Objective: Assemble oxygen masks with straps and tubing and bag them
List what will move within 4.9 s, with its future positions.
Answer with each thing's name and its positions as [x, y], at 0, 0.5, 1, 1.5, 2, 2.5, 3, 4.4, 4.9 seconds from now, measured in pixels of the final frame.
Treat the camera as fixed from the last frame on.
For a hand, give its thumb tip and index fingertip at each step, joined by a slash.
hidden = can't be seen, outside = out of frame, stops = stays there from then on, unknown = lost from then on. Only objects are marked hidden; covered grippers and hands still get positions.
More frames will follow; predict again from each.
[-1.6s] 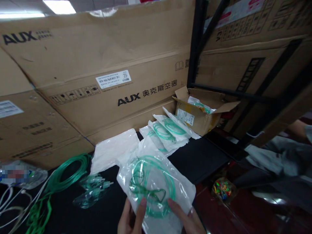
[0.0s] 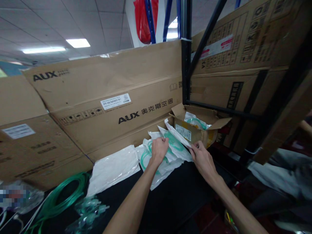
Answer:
clear green oxygen mask: [85, 221] [85, 221] [85, 221] [85, 221] [85, 228] [94, 215] [127, 220] [129, 233] [134, 227]
left hand: [169, 140]/[166, 141] [142, 182]/[139, 175] [148, 173]/[146, 164] outside/[139, 231] outside/[72, 231] outside/[80, 215] outside outside outside/[116, 226]
right hand: [189, 148]/[186, 147] [201, 179]/[198, 170] [189, 192]/[186, 185] [124, 202]/[123, 204] [94, 226]/[88, 220] [93, 218]/[98, 209] [126, 219]/[129, 212] outside/[125, 224] [133, 229]/[131, 225]

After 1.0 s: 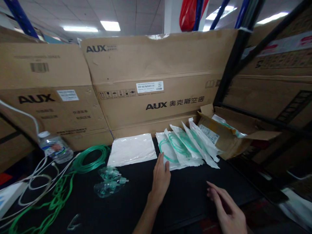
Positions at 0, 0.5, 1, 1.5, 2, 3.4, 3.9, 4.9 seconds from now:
clear green oxygen mask: [109, 187] [109, 187] [109, 190] [118, 182] [148, 196] [150, 207] [155, 204] [158, 207]
small metal nose clip: hidden hidden hidden hidden hidden hidden [135, 206] [146, 206]
left hand: [166, 162]/[164, 153] [151, 221]/[156, 209] [100, 207]/[101, 188] [102, 194]/[106, 178] [76, 233]/[76, 211] [129, 207]/[130, 207] [133, 214]/[135, 197] [151, 213]/[152, 198]
right hand: [211, 192]/[207, 185] [150, 179]/[146, 181] [116, 191]/[111, 184] [118, 183]/[121, 178] [149, 195]/[148, 190] [148, 211]/[145, 198] [153, 205]/[151, 201] [153, 208]/[152, 212]

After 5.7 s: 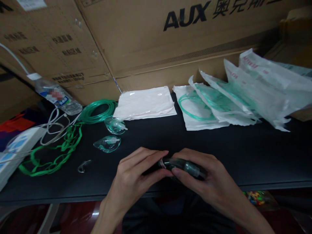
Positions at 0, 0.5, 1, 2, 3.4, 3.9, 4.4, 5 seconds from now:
clear green oxygen mask: [178, 166] [178, 165] [178, 168] [177, 165] [172, 148] [175, 148] [175, 150] [176, 154]
small metal nose clip: [162, 163] [163, 162] [162, 163] [162, 162] [167, 146] [168, 145] [168, 146] [171, 148]
left hand: [170, 172]/[171, 153] [166, 168]/[167, 153] [167, 170]/[167, 152] [168, 172]/[169, 155] [170, 148]/[167, 138] [169, 149]/[170, 143] [168, 147]/[172, 142] [170, 151]/[173, 144]
right hand: [171, 168]/[171, 172] [170, 171]/[170, 170] [171, 174]/[167, 171] [172, 171]/[168, 169] [182, 165]/[172, 158] [180, 154]/[175, 147] [178, 154]/[176, 148] [179, 159]/[176, 153]

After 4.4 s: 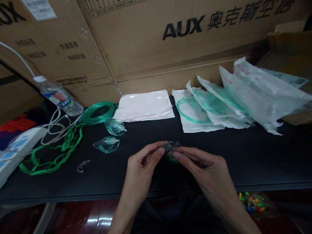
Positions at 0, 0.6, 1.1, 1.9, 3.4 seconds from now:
clear green oxygen mask: [171, 151] [172, 155] [172, 155] [171, 157] [186, 164]
small metal nose clip: [165, 147] [168, 149] [167, 148] [167, 148] [176, 164]
left hand: [165, 148]/[168, 143] [166, 152]/[169, 145] [168, 151]/[169, 145] [168, 153]/[168, 146] [178, 167]/[178, 170]
right hand: [174, 155]/[172, 149] [175, 160]/[172, 153] [177, 160]/[171, 154] [174, 161]/[170, 153] [174, 156]/[176, 158]

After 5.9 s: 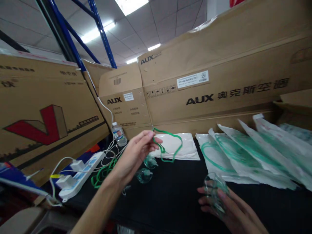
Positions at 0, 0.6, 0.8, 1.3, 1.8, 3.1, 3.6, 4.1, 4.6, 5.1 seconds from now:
clear green oxygen mask: hidden [219, 199] [205, 202] [216, 202] [220, 205] [213, 201] [208, 203] [212, 203] [208, 202] [204, 203]
green elastic strap: [169, 143] [184, 189] [185, 188] [186, 180] [189, 178] [185, 173] [185, 173] [185, 172] [184, 175] [186, 179]
left hand: [155, 135]/[155, 139] [168, 190]/[170, 184] [175, 199]/[185, 198] [169, 189]/[171, 193] [201, 207]/[199, 209] [204, 204]/[205, 209] [201, 201]/[199, 192] [204, 204]/[208, 201] [209, 216]/[211, 203] [201, 210]/[201, 201]

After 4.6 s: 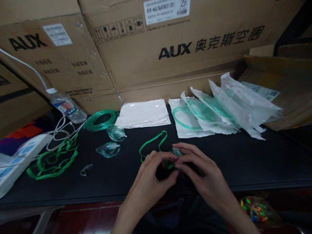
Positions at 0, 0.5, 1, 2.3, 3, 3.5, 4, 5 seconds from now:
clear green oxygen mask: [174, 161] [171, 161] [172, 156] [178, 151] [181, 154] [178, 156] stops
green elastic strap: [153, 141] [155, 144] [155, 143] [162, 150] [172, 149] [165, 156] [169, 167] [171, 168]
left hand: [174, 171]/[177, 160] [168, 168]/[168, 161] [170, 162]/[168, 156] [150, 147]/[151, 150] [169, 158]/[178, 151] [161, 149]/[162, 145] [169, 154]/[172, 159] [169, 154]/[171, 158]
right hand: [179, 163]/[176, 167] [189, 153]/[188, 158] [173, 168]/[175, 144] [177, 164]/[174, 140] [177, 156]/[176, 142] [178, 158]/[173, 148] [179, 160]/[174, 157] [176, 159]/[174, 158]

